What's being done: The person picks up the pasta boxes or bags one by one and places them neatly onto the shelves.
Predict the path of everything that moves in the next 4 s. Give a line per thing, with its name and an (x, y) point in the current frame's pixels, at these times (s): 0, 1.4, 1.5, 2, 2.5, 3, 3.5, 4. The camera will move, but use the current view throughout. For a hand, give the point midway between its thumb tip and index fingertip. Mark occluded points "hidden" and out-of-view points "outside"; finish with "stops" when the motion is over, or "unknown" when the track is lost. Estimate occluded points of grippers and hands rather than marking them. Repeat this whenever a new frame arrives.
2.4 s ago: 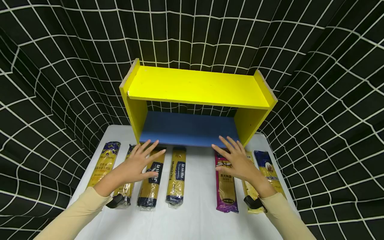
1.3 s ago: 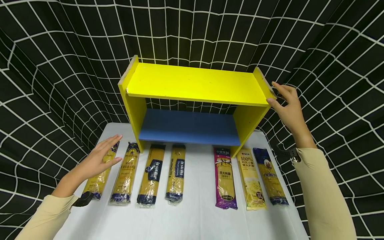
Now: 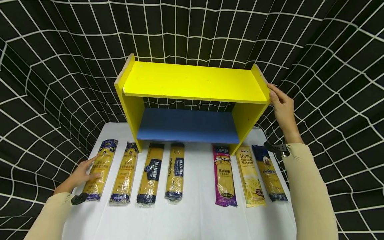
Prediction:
yellow and blue spaghetti bag: (100, 169) (102, 168) (102, 168) (101, 167) (102, 158) (101, 141) (96, 115) (93, 98)
left hand: (102, 166) (106, 168) (106, 168) (104, 166) (104, 157) (103, 140) (95, 113) (93, 94)

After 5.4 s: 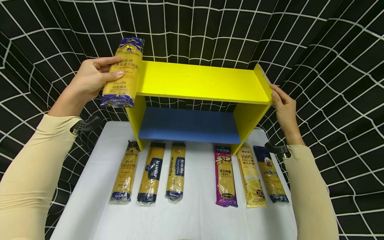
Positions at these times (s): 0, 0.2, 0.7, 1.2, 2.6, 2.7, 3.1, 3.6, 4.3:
yellow and blue spaghetti bag: (124, 73) (130, 75) (137, 79) (138, 83) (138, 86) (138, 86) (139, 86) (138, 85) (139, 81)
left hand: (127, 65) (134, 68) (140, 73) (142, 75) (129, 90) (131, 94) (133, 102) (134, 98) (134, 92)

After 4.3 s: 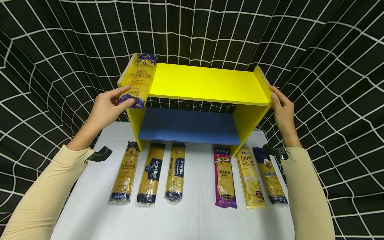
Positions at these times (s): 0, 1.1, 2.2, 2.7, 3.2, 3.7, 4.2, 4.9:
yellow and blue spaghetti bag: (126, 171) (126, 171) (126, 171) (127, 172) (128, 171) (127, 171) (127, 171) (121, 162)
left hand: (135, 92) (117, 113) (129, 164) (131, 167) (133, 166) (134, 166) (134, 166) (126, 157)

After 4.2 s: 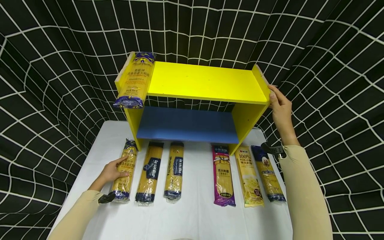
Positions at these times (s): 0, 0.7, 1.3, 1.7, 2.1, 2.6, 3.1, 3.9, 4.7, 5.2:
yellow and blue spaghetti bag: (125, 170) (120, 162) (112, 143) (107, 128) (99, 112) (94, 97) (95, 85) (133, 74) (172, 80) (176, 84)
left hand: (132, 166) (124, 156) (114, 137) (109, 124) (100, 108) (95, 90) (96, 75) (138, 62) (178, 69) (182, 73)

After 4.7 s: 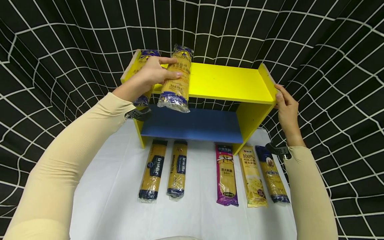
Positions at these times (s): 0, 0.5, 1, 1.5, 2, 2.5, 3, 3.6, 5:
left hand: (184, 67) (187, 72) (187, 74) (188, 69) (190, 92) (187, 100) (187, 101) (187, 97) (178, 155)

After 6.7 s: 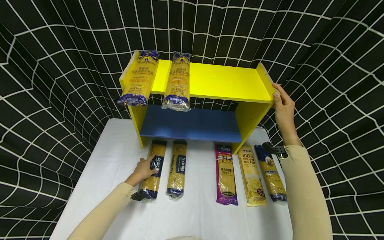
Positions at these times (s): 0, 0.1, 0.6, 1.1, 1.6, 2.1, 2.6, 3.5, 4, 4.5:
La Sicilia spaghetti bag with navy label: (153, 170) (154, 170) (154, 170) (154, 168) (154, 169) (152, 172) (157, 175) (173, 172) (181, 167) (195, 164)
left hand: (160, 162) (160, 162) (161, 162) (161, 164) (160, 164) (158, 167) (164, 169) (178, 167) (186, 161) (200, 155)

